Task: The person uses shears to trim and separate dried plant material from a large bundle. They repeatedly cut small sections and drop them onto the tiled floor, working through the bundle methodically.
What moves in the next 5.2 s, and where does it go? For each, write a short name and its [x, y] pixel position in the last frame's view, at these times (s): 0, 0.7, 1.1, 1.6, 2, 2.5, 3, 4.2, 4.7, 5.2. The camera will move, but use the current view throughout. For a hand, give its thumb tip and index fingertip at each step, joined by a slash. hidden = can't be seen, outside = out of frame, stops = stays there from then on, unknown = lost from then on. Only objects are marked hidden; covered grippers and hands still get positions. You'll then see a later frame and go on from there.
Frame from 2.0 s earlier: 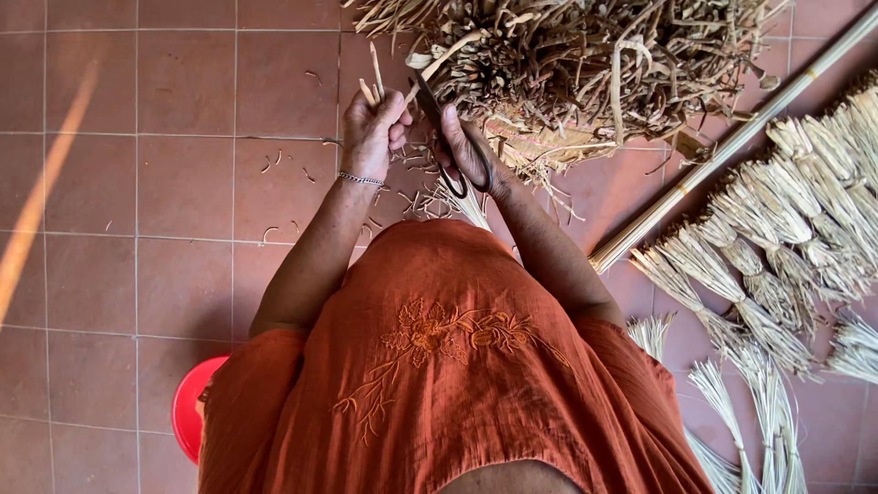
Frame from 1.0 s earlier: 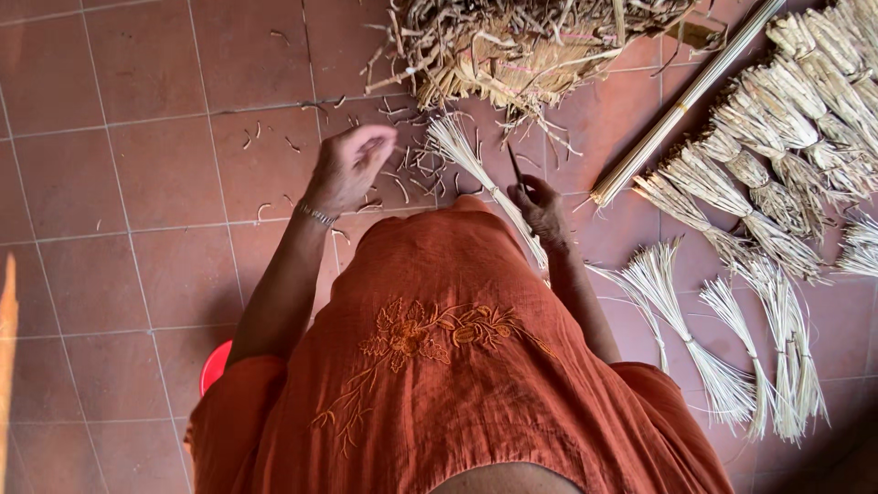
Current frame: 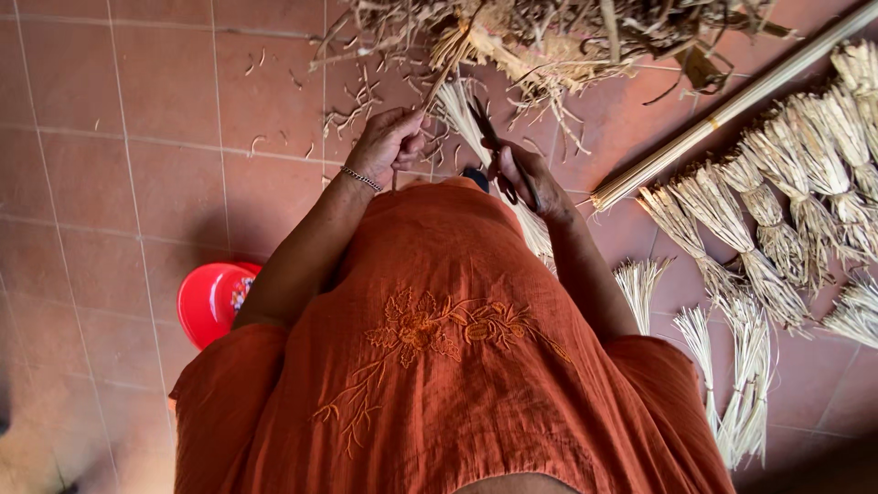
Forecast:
large black metal shears: [498, 154] [461, 160] [499, 120] [473, 85] [471, 89] [457, 85] [465, 83] [454, 63] [457, 66] [477, 99]
left hand: [418, 112]/[422, 126] [403, 157]/[401, 168] [376, 61]/[375, 58] [421, 19]/outside [425, 30]/outside [415, 39]/[420, 28] [418, 27]/[401, 11] [416, 15]/outside [421, 29]/[418, 17] [384, 70]/[382, 67]
right hand: [505, 151]/[486, 144] [457, 154]/[446, 162] [516, 117]/[470, 114] [480, 58]/[452, 81] [474, 62]/[453, 87] [458, 49]/[435, 80] [469, 53]/[442, 82] [441, 26]/[435, 59] [437, 27]/[431, 57] [479, 78]/[454, 98]

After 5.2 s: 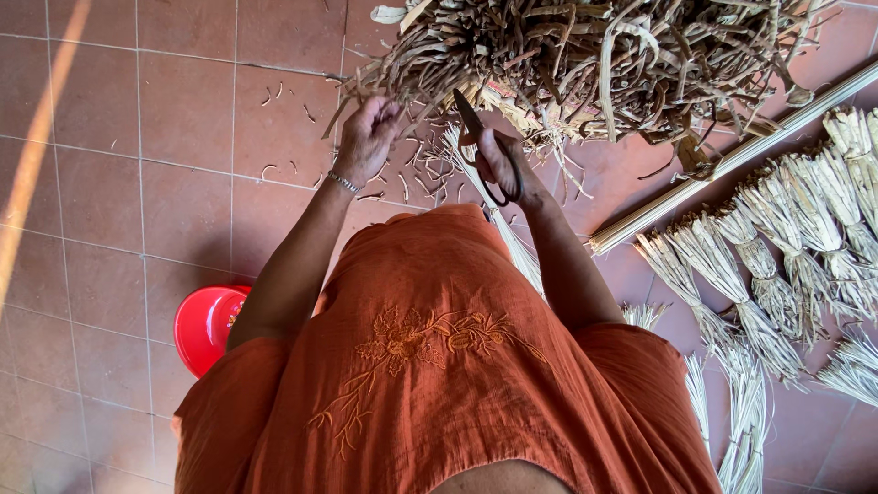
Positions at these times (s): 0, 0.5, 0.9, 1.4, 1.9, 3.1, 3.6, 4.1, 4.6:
large black metal shears: [483, 145] [496, 147] [480, 135] [470, 132] [466, 132] [459, 127] [458, 127] [492, 156] [480, 160]
left hand: [400, 113]/[398, 110] [410, 106]/[399, 100] [442, 68]/[423, 38] [432, 73]/[428, 70] [431, 67]/[421, 70] [420, 87]/[429, 82] [420, 74]/[419, 75] [398, 122]/[386, 132] [423, 90]/[413, 106]
right hand: [486, 128]/[462, 143] [507, 129]/[476, 145] [488, 112]/[463, 135] [473, 103]/[453, 137] [476, 102]/[449, 137] [454, 97]/[442, 125] [452, 99]/[444, 133] [490, 138]/[472, 155] [481, 146]/[460, 164]

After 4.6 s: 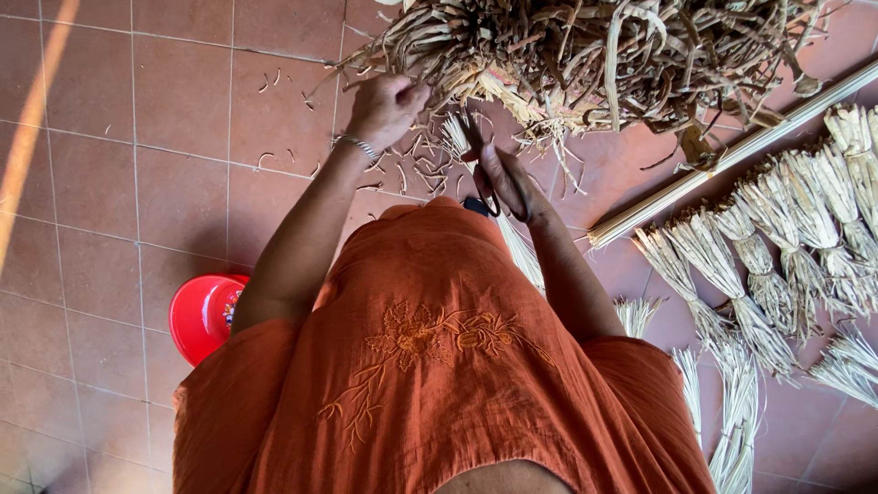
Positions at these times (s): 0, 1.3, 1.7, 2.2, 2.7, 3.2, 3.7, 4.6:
large black metal shears: [484, 159] [475, 145] [467, 143] [529, 153] [505, 141] [470, 197] [516, 198] [494, 186]
left hand: [426, 88]/[416, 104] [433, 87]/[433, 80] [430, 111]/[428, 110] [403, 163]/[389, 164] [399, 165]/[392, 164] [518, 135]/[516, 78] [369, 105]/[372, 93] [356, 153]/[363, 137]
right hand: [485, 145]/[463, 162] [487, 114]/[456, 142] [475, 110]/[448, 144] [519, 128]/[512, 146] [473, 131]/[486, 126] [449, 190]/[460, 189] [512, 191]/[493, 189] [500, 174]/[473, 183]

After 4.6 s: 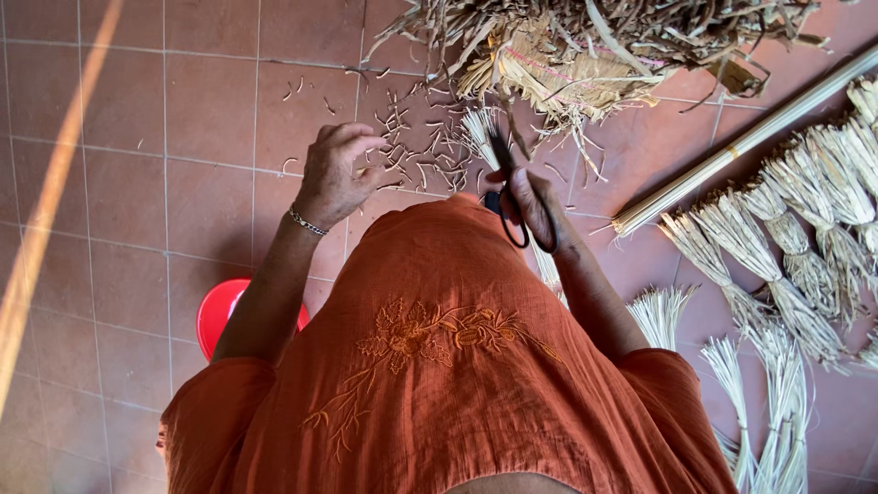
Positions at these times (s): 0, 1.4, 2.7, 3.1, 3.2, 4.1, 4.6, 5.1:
large black metal shears: [513, 181] [485, 154] [429, 66] [432, 66] [431, 67] [450, 117] [450, 120] [451, 113]
left hand: [380, 158]/[386, 142] [417, 151]/[408, 145] outside [405, 8]/[396, 18] [400, 4]/[394, 19] [396, 60]/[388, 57] [404, 61]/[402, 61] [416, 68]/[412, 68]
right hand: [519, 169]/[492, 181] [492, 132]/[468, 161] [427, 16]/[402, 63] [427, 27]/[405, 70] [428, 29]/[410, 71] [443, 83]/[429, 119] [447, 84]/[429, 118] [452, 74]/[427, 111]

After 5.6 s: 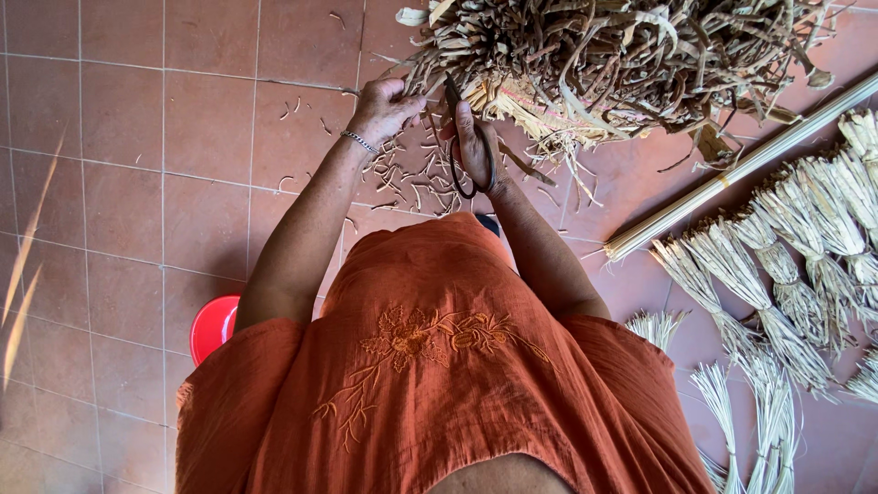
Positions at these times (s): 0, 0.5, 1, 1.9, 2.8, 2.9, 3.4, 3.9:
large black metal shears: [464, 136] [461, 134] [452, 120] [455, 108] [455, 117] [453, 112] [447, 111] [452, 103]
left hand: [427, 96]/[424, 100] [429, 96]/[427, 99] [405, 83]/[400, 91] [429, 67]/[427, 28] [423, 77]/[427, 64] [421, 76]/[427, 61] [396, 49]/[396, 46] [421, 22]/[416, 17]
right hand: [465, 100]/[444, 134] [461, 103]/[442, 135] [457, 82]/[434, 116] [442, 66]/[433, 99] [437, 86]/[437, 104] [437, 82]/[432, 103] [439, 76]/[426, 107] [435, 61]/[427, 97]

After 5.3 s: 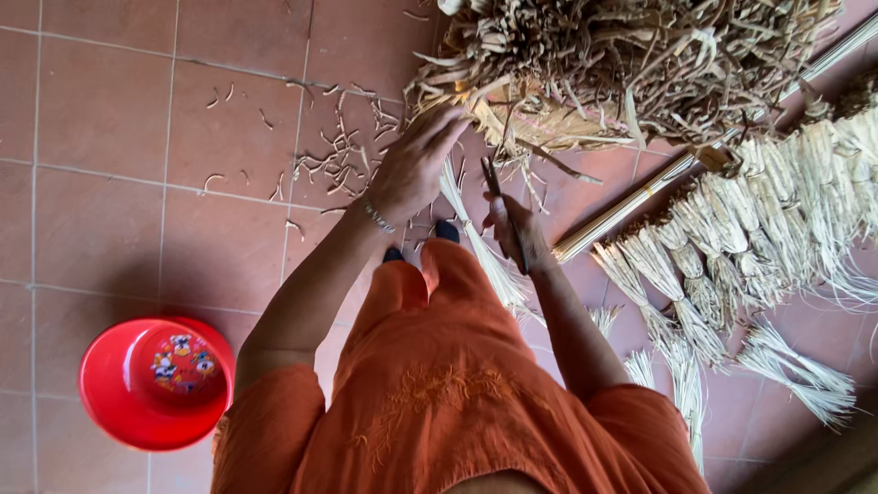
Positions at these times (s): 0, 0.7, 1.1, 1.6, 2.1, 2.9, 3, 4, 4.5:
large black metal shears: [502, 213] [490, 163] [477, 140] [478, 157] [460, 142] [529, 191] [524, 184] [493, 190] [497, 201]
small bunch of tan dried fiber ends: hidden hidden hidden hidden hidden [461, 138] [458, 138] [417, 146] [406, 137]
left hand: [438, 146]/[461, 120] [448, 111]/[445, 97] [443, 109]/[439, 99] [443, 97]/[427, 74] [424, 105]/[425, 122] [451, 119]/[467, 118] [448, 121]/[463, 120] [439, 147]/[442, 157] [436, 147]/[432, 140]
right hand: [496, 200]/[489, 195] [480, 147]/[475, 142] [466, 124]/[463, 137] [474, 143]/[458, 151] [459, 125]/[445, 147] [528, 188]/[506, 180] [520, 181]/[508, 161] [482, 179]/[475, 182] [483, 194]/[477, 187]

